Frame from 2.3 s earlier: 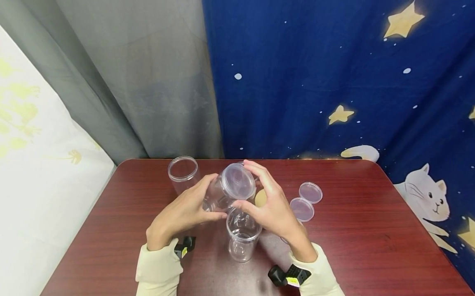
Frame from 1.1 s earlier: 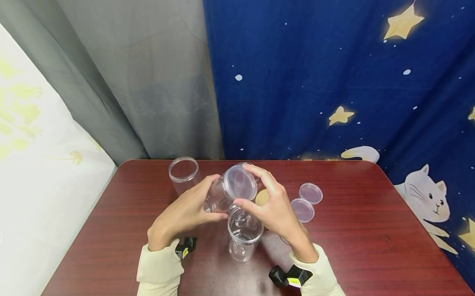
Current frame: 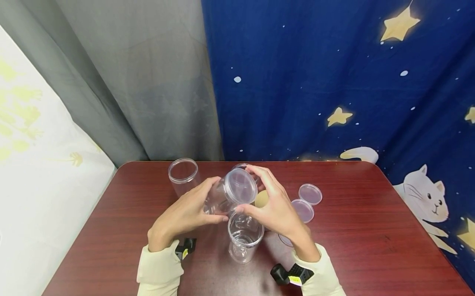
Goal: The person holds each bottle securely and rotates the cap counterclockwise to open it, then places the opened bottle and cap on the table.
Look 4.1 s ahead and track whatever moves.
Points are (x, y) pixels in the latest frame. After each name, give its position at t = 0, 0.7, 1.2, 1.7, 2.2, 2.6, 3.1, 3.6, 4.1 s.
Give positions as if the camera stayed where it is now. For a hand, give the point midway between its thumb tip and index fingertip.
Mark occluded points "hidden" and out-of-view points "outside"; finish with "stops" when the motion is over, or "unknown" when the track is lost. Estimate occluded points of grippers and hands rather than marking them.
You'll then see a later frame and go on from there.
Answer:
clear plastic lid: (241, 186) (241, 187) (242, 187) (241, 186) (243, 187) (243, 187) (245, 186) (249, 183) (258, 179)
right hand: (236, 188) (235, 187) (234, 188) (236, 188) (236, 187) (235, 189) (236, 188) (241, 185) (250, 179)

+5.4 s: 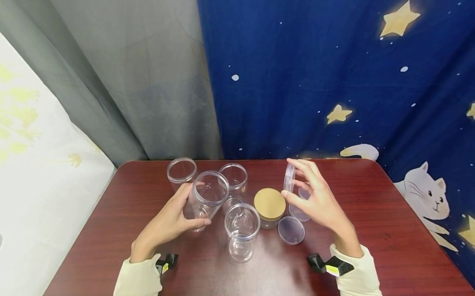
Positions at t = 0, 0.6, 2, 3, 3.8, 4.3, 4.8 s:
tall clear plastic jar: (205, 201) (204, 204) (204, 208) (199, 209) stops
clear plastic lid: (289, 179) (317, 179) (326, 192) (330, 204) (332, 208) stops
left hand: (203, 204) (201, 207) (200, 209) (195, 212) (194, 213) (193, 215) (186, 251)
right hand: (281, 177) (312, 177) (322, 192) (328, 204) (330, 208) stops

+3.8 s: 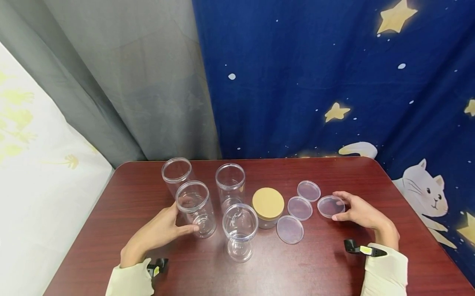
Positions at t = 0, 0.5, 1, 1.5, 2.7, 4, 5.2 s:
tall clear plastic jar: (240, 232) (240, 232) (240, 232) (240, 232) (236, 229) (222, 218) (217, 212)
left hand: (192, 213) (191, 215) (184, 252) (199, 258) (274, 244) (257, 215) (260, 209)

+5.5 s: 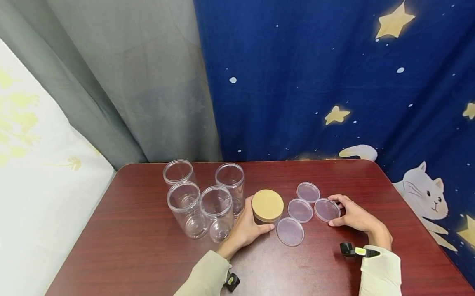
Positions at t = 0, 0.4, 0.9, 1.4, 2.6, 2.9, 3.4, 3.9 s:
gold screw lid: (267, 205) (269, 204) (274, 207) stops
right hand: (324, 212) (324, 212) (324, 201) (302, 188) (263, 205) (264, 206) (265, 208) (267, 209)

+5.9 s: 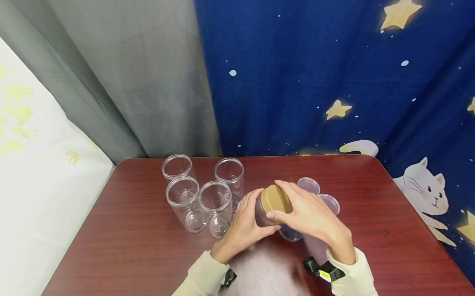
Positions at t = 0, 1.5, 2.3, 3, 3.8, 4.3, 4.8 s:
gold screw lid: (278, 203) (282, 204) (286, 201) (295, 199) (308, 199) (308, 202) (314, 210)
left hand: (267, 208) (267, 209) (264, 208) (261, 207) (258, 204) stops
right hand: (266, 198) (271, 201) (276, 199) (287, 198) (301, 197) (301, 200) (307, 210)

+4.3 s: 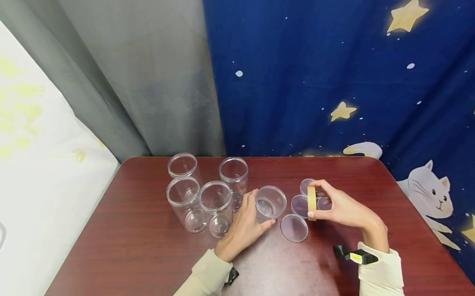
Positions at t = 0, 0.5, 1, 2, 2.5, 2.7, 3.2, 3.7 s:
gold screw lid: (312, 202) (318, 211) (320, 216) (318, 223) (318, 227) (317, 228) (314, 229) (313, 229)
clear plastic lid: (295, 228) (295, 228) (295, 228) (295, 228) (288, 227) stops
right hand: (305, 201) (310, 210) (313, 215) (316, 221) (318, 229) (317, 230) (313, 233) (313, 233)

